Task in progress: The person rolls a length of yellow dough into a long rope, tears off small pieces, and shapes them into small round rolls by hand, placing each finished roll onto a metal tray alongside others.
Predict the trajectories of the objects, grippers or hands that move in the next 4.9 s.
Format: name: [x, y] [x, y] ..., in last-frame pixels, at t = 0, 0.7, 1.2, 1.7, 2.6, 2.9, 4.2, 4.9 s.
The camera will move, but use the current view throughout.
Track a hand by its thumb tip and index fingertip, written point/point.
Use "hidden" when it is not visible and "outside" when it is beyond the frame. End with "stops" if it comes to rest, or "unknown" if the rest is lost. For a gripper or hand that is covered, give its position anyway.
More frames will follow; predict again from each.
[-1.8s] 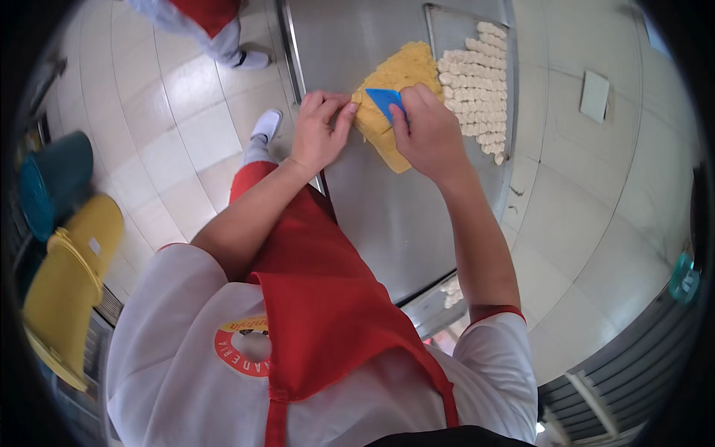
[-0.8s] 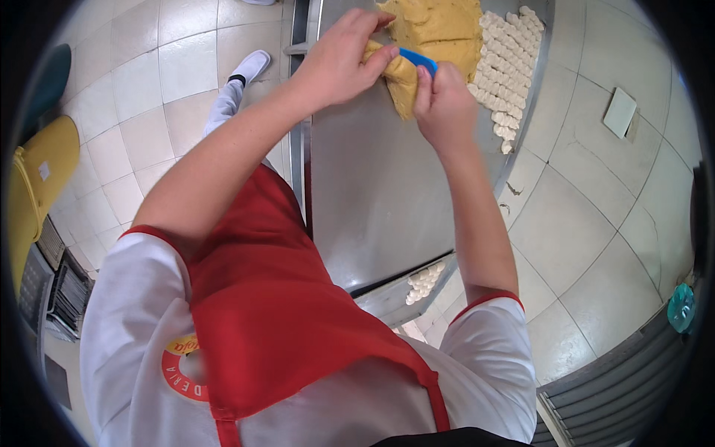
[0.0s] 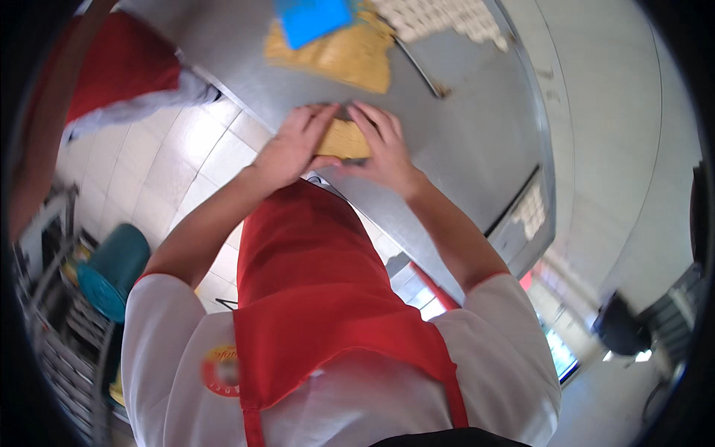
length of yellow dough: [343, 139] [417, 200] [443, 167] [424, 187] [411, 196] [413, 183] [425, 171] [416, 172]
left hand: [336, 163]/[335, 106] [402, 198]/[418, 173] [456, 161]/[471, 129] [412, 197]/[424, 169] [391, 218]/[412, 191] [412, 161]/[423, 129] [424, 183]/[445, 158] [456, 204]/[468, 197]
right hand: [345, 165]/[354, 111] [387, 209]/[414, 189] [446, 156]/[467, 139] [415, 201]/[433, 180] [403, 216]/[425, 197] [404, 174]/[427, 155] [438, 191]/[459, 172] [462, 197]/[464, 190]

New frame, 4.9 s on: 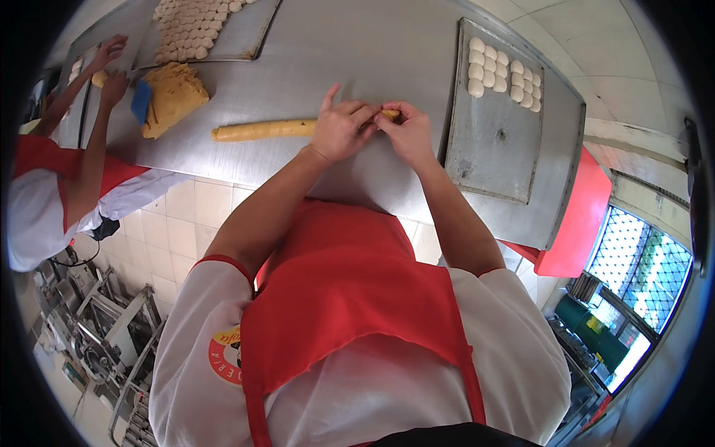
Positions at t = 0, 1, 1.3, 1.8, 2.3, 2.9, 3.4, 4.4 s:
small yellow dough piece: [390, 114] [264, 124] [314, 176] [389, 169] [368, 185] [380, 188] [379, 179] hidden
small white dough roll: hidden [348, 105] [376, 175] [380, 180] [370, 181] [380, 183] [381, 177] hidden
left hand: [374, 127]/[377, 111] [266, 112]/[282, 117] [311, 148]/[319, 163] [374, 166]/[379, 149] [370, 200]/[373, 161] [376, 190]/[380, 180] [378, 185]/[384, 169] [339, 148]/[342, 134]
right hand: [376, 116]/[381, 108] [355, 107]/[365, 96] [391, 155]/[397, 146] [380, 180]/[386, 169] [375, 184]/[378, 172] [382, 195]/[388, 174] [385, 186]/[388, 173] [362, 136]/[364, 121]

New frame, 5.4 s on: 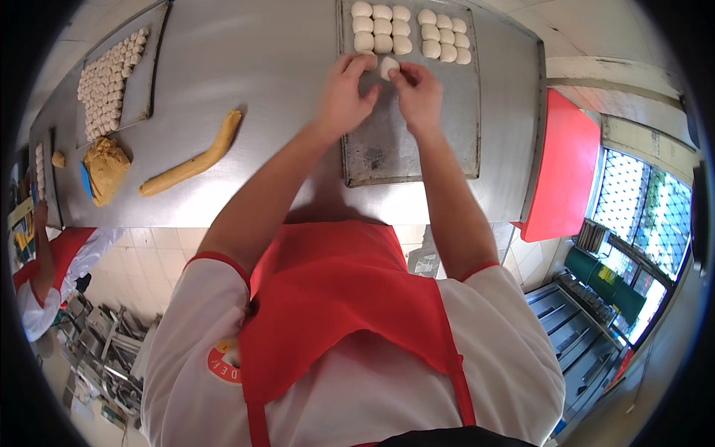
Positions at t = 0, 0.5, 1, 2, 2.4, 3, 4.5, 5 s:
small yellow dough piece: hidden hidden [240, 121] [189, 145] [171, 156] [263, 165] [273, 191] [263, 192]
small white dough roll: hidden hidden hidden [123, 64] [245, 167] hidden [245, 215] [229, 215]
left hand: [376, 85]/[376, 63] [362, 75]/[367, 62] [240, 134]/[232, 119] [144, 130]/[154, 132] [171, 149]/[186, 153] [247, 160]/[265, 148] [261, 198]/[268, 183] [257, 187]/[266, 172]
right hand: [390, 74]/[399, 66] [383, 60]/[393, 57] [244, 122]/[246, 108] [149, 53]/[149, 44] [272, 166]/[287, 157] [266, 175]/[265, 161] [273, 196]/[269, 179] [261, 203]/[257, 183]

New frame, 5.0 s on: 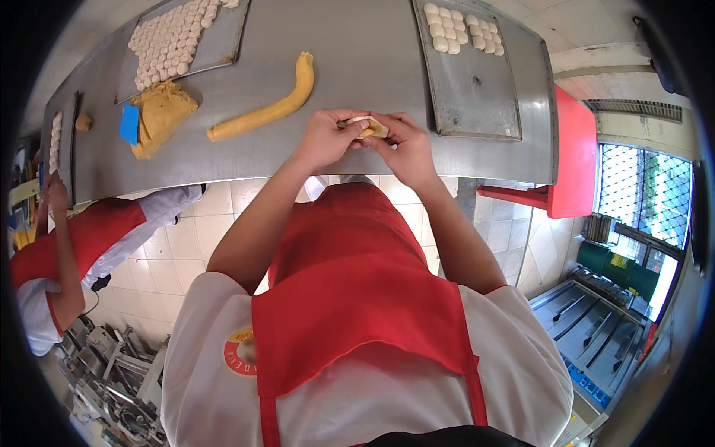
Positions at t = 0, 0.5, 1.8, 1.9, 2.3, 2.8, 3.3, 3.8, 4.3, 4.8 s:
small white dough roll: [368, 123] [362, 116] [364, 125] [365, 122] [402, 105] [457, 54] [461, 52] stops
small yellow dough piece: hidden hidden hidden hidden hidden hidden hidden [334, 65] [367, 34] [235, 67]
left hand: [366, 125]/[370, 116] [349, 124]/[356, 97] [358, 117]/[361, 102] [358, 120]/[362, 104] [401, 117]/[396, 98] [449, 73]/[453, 52] [360, 61]/[348, 36] [324, 71]/[315, 57] [308, 59]/[298, 44] [241, 61]/[247, 57]
right hand: [372, 138]/[371, 117] [362, 125]/[364, 107] [368, 121]/[372, 115] [367, 124]/[372, 113] [403, 114]/[411, 100] [457, 54]/[461, 52] [461, 52]/[462, 48] [320, 68]/[323, 63] [339, 36]/[345, 36] [254, 6]/outside

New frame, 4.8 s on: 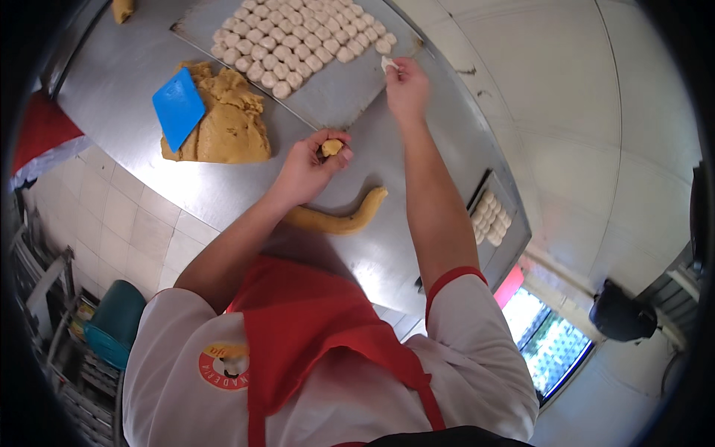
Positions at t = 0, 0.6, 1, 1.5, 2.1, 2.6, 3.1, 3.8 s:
small yellow dough piece: [332, 146] [367, 235] [408, 262] [383, 256] [406, 272] [405, 280] hidden hidden
small white dough roll: [389, 65] [400, 266] [397, 266] [395, 267] [419, 285] [418, 297] [396, 271] hidden
left hand: [344, 152]/[347, 143] [390, 241]/[384, 241] [415, 247]/[412, 250] [379, 258]/[397, 248] [404, 280]/[408, 265] [407, 274]/[405, 263] [374, 256]/[391, 245] [369, 243]/[371, 230]
right hand: [386, 72]/[393, 65] [413, 240]/[427, 235] [402, 261]/[415, 254] [387, 262]/[398, 253] [405, 276]/[406, 265] [406, 286]/[412, 276] [384, 256]/[391, 246] [382, 234]/[389, 224]

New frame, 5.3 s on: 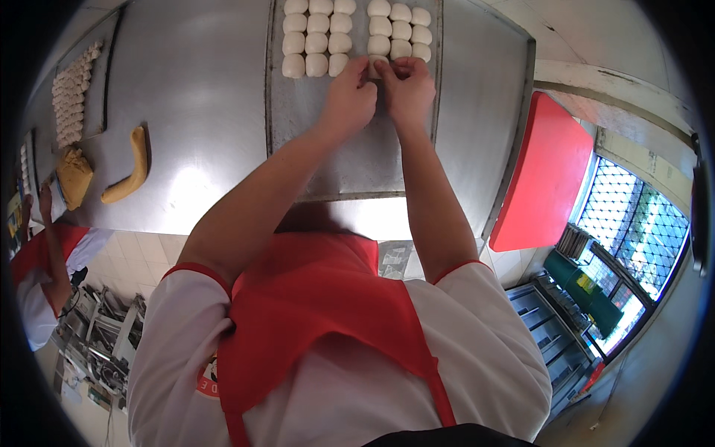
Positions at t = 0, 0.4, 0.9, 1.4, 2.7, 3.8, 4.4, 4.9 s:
small yellow dough piece: hidden hidden [170, 127] [138, 110] [180, 163] [198, 179] [207, 193] hidden
small white dough roll: hidden hidden hidden hidden [204, 164] [200, 173] [205, 190] [214, 176]
left hand: [367, 85]/[366, 57] [182, 129]/[162, 115] [165, 146]/[157, 131] [137, 134]/[131, 114] [166, 144]/[185, 144] [195, 189]/[201, 173] [196, 199]/[205, 182] [207, 189]/[201, 166]
right hand: [381, 63]/[396, 62] [381, 70]/[388, 61] [163, 137]/[170, 121] [133, 118]/[142, 107] [203, 141]/[201, 126] [205, 181]/[202, 166] [203, 203]/[204, 181] [217, 180]/[213, 166]

